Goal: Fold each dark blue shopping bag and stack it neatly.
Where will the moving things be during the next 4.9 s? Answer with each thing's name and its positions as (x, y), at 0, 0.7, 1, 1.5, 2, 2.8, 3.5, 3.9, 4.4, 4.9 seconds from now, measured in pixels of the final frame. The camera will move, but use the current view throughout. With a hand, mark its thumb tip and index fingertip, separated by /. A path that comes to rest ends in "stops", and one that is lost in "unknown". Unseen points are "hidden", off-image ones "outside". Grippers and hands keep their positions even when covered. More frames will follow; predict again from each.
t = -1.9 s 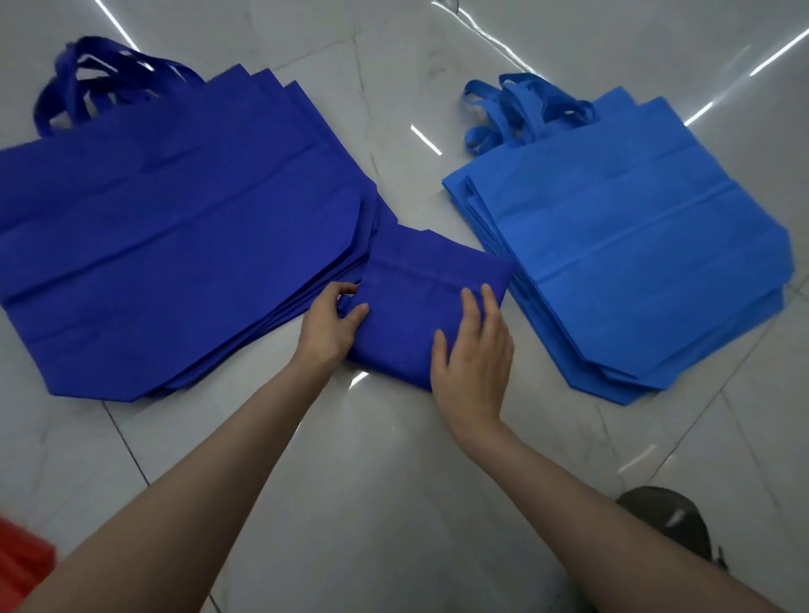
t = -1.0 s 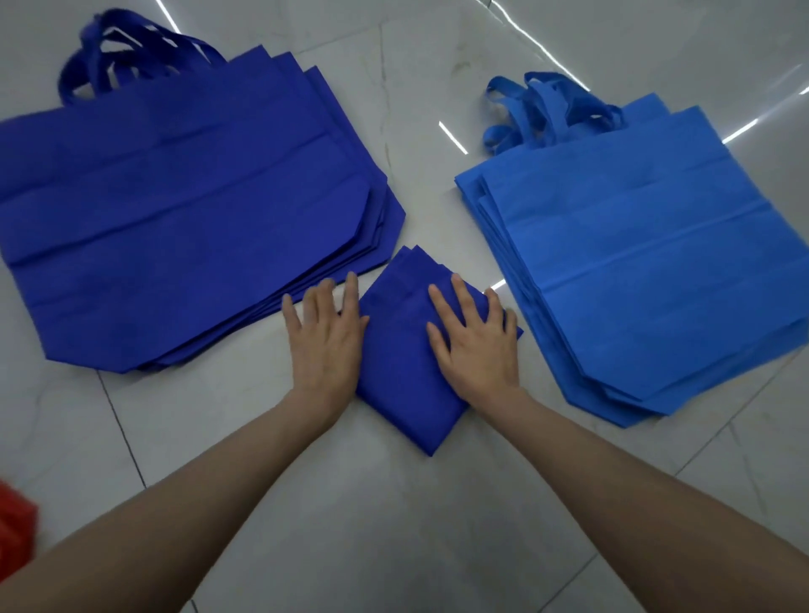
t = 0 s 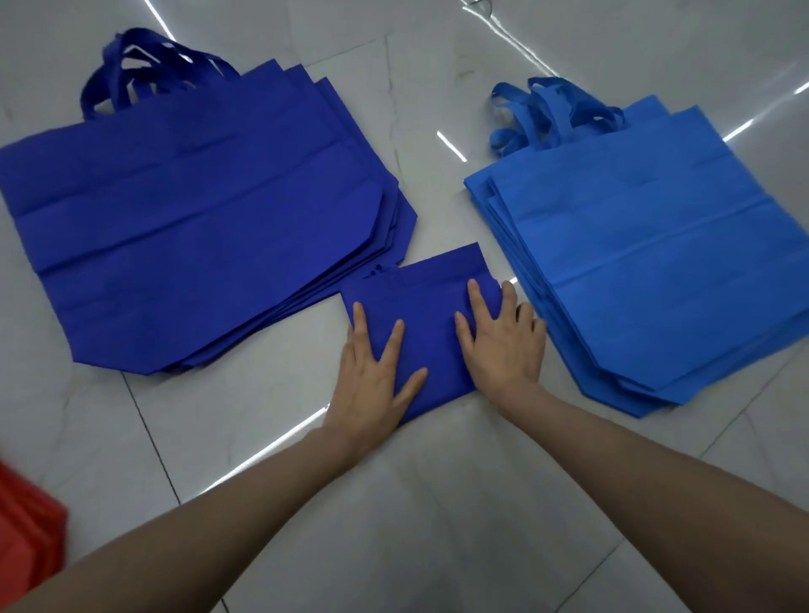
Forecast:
dark blue shopping bag: (430, 331) (460, 358) (475, 375) (735, 592) outside outside outside stops
dark blue shopping bag: (196, 215) (196, 215) (196, 215) (196, 215) (196, 215) (196, 215) (196, 215) (196, 215) (224, 242) (366, 429)
left hand: (429, 365)/(399, 313) (406, 323)/(408, 313) (423, 301)/(437, 292) (639, 437)/(621, 392) outside outside (535, 509)/(560, 478) (321, 331)/(316, 283) (287, 343)/(290, 308) (319, 596)/(370, 504)
right hand: (460, 314)/(477, 276) (443, 347)/(455, 323) (562, 330)/(568, 341) (778, 567)/(765, 566) outside outside outside/(665, 593) (447, 436)/(450, 399) (456, 452)/(458, 414) (455, 533)/(453, 470)

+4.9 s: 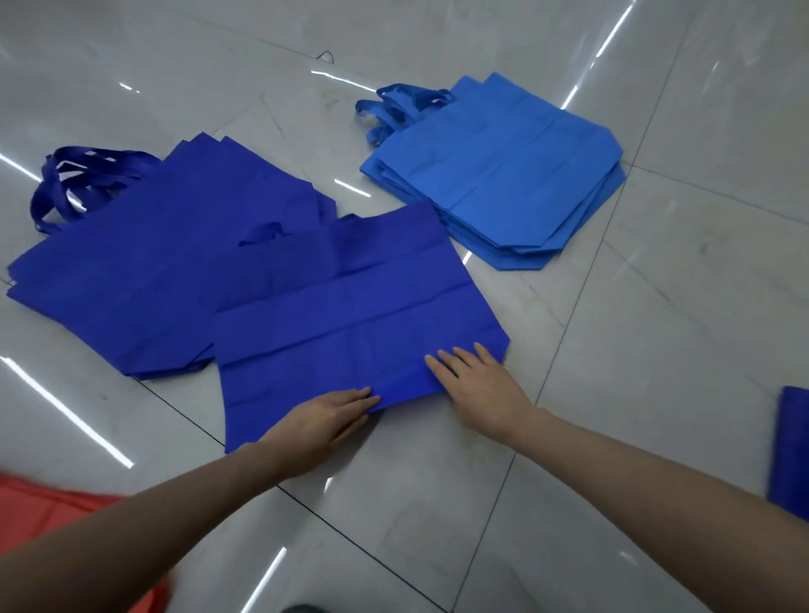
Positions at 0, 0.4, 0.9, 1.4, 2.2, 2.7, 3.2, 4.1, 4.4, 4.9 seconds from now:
dark blue shopping bag: (354, 329) (441, 366) (467, 386) (466, 387) (464, 385) (471, 311) (459, 306) (460, 347) (464, 350) (456, 346)
left hand: (363, 419)/(381, 391) (378, 483)/(410, 426) (422, 351)/(421, 320) (421, 365)/(419, 326) (381, 365)/(393, 357) (328, 286)/(357, 311) (350, 300)/(327, 309) (355, 328)/(344, 309) (374, 332)/(367, 308) (384, 335)/(369, 307)
right hand: (448, 384)/(429, 344) (556, 513)/(532, 477) (473, 383)/(480, 358) (537, 381)/(531, 346) (548, 526)/(529, 497) (542, 308)/(554, 308) (458, 343)/(460, 324) (492, 330)/(511, 302) (389, 353)/(396, 332) (515, 357)/(521, 323)

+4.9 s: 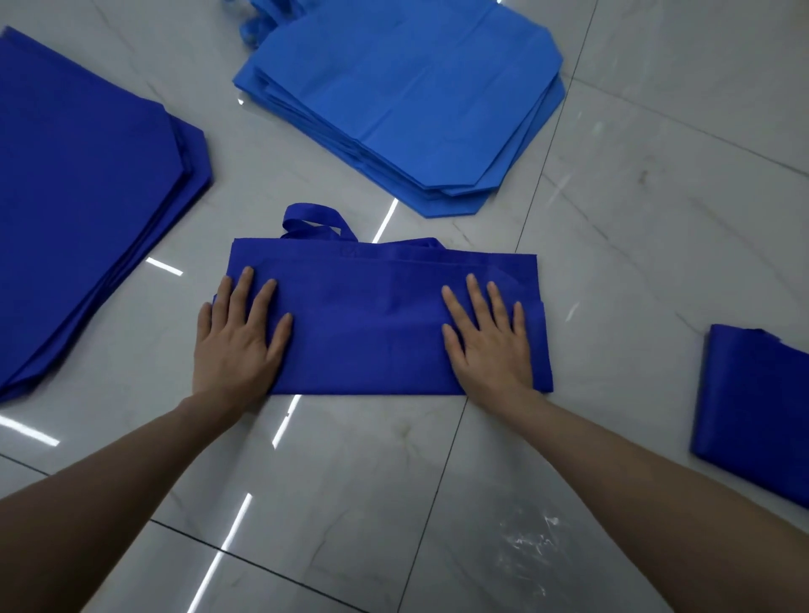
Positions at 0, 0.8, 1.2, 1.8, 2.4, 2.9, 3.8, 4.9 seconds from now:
dark blue shopping bag: (382, 319) (375, 375) (375, 385) (387, 365) (381, 371) (381, 379) (433, 373) (453, 316)
left hand: (289, 316)/(269, 279) (325, 277)/(295, 263) (311, 300)/(281, 280) (319, 301)/(290, 289) (295, 317)/(270, 318) (270, 317)/(265, 362) (338, 345)/(372, 317) (403, 300)/(394, 269)
right hand: (450, 327)/(455, 283) (374, 278)/(408, 285) (423, 259)/(433, 242) (463, 199)/(467, 193) (412, 402)/(393, 364) (434, 431)/(422, 390) (481, 410)/(462, 384) (498, 301)/(515, 266)

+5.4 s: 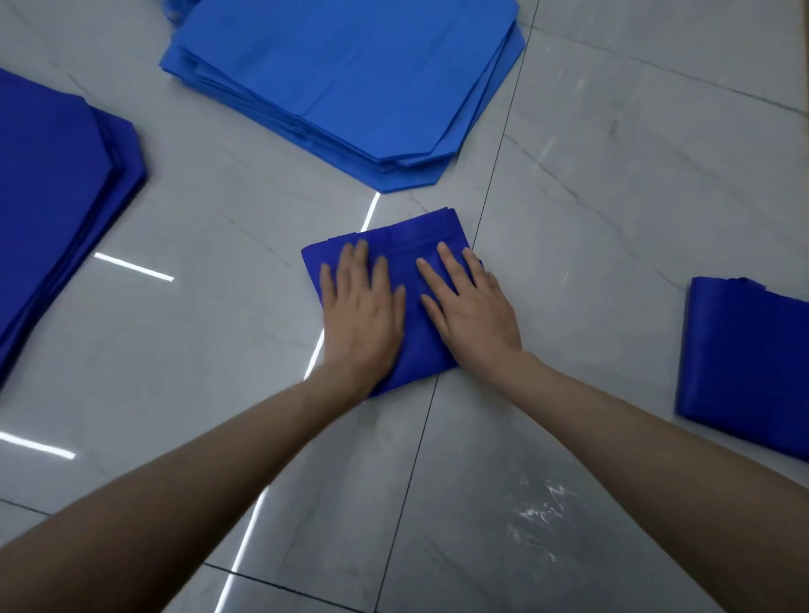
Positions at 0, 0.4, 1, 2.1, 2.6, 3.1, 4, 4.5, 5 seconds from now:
dark blue shopping bag: (398, 301) (395, 300) (400, 297) (653, 320) outside (799, 377) outside stops
dark blue shopping bag: (38, 196) (38, 196) (38, 196) (38, 196) (38, 196) (38, 196) (38, 196) (38, 196) outside
left hand: (394, 287)/(374, 262) (419, 354)/(381, 304) (395, 352)/(366, 307) (550, 299)/(517, 282) (745, 367)/(701, 336) (727, 366)/(717, 316) (389, 309)/(396, 288) (38, 338)/outside outside/(9, 347)
right hand: (424, 296)/(425, 269) (424, 298)/(423, 261) (454, 265)/(476, 231) (723, 349)/(723, 336) outside (756, 371)/(776, 340) (506, 315)/(491, 289) (277, 309)/(260, 282) (304, 317)/(296, 281)

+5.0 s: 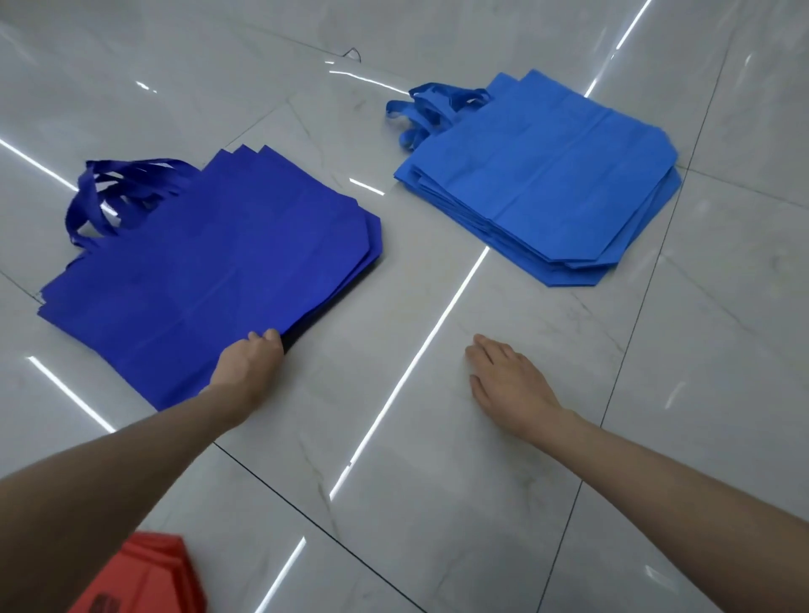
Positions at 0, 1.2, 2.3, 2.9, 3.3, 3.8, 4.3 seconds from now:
dark blue shopping bag: (215, 278) (467, 393) (662, 446) (656, 441) (697, 416) (692, 391) (669, 365)
left hand: (253, 358)/(263, 349) (468, 505)/(451, 493) (569, 412)/(561, 371) (544, 405)/(541, 369) (526, 349)/(521, 390) (538, 298)/(509, 332) (549, 317)/(517, 313)
right hand: (475, 375)/(470, 344) (584, 470)/(541, 426) (699, 528)/(693, 494) (572, 550)/(580, 536) (647, 436)/(665, 462) (709, 421)/(716, 420) (656, 357)/(665, 334)

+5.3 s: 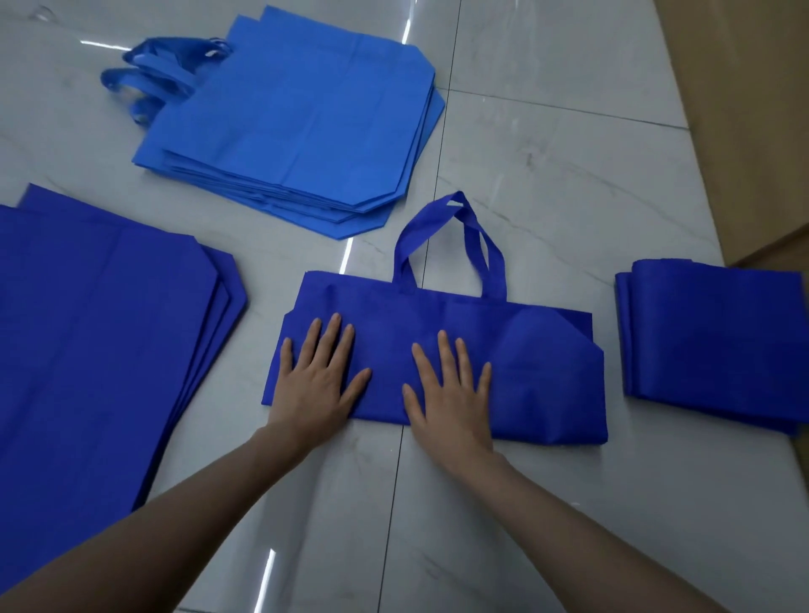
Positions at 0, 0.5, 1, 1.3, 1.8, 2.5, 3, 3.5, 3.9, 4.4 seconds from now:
dark blue shopping bag: (436, 360) (439, 396) (432, 394) (438, 397) (439, 381) (427, 384) (473, 330) (492, 322) (475, 341) (452, 346)
left hand: (371, 372)/(348, 319) (367, 375)/(365, 337) (378, 372)/(366, 336) (380, 333)/(378, 308) (378, 325)/(362, 305) (339, 349)/(311, 373) (395, 351)/(398, 312) (444, 289)/(402, 293) (452, 295)/(413, 289) (444, 363)/(423, 327)
right hand: (406, 385)/(418, 345) (376, 388)/(386, 346) (536, 374)/(554, 346) (457, 279)/(505, 245) (486, 315)/(463, 287) (411, 468)/(428, 402) (494, 380)/(481, 426) (519, 357)/(519, 367) (516, 314)/(540, 283) (462, 325)/(462, 297)

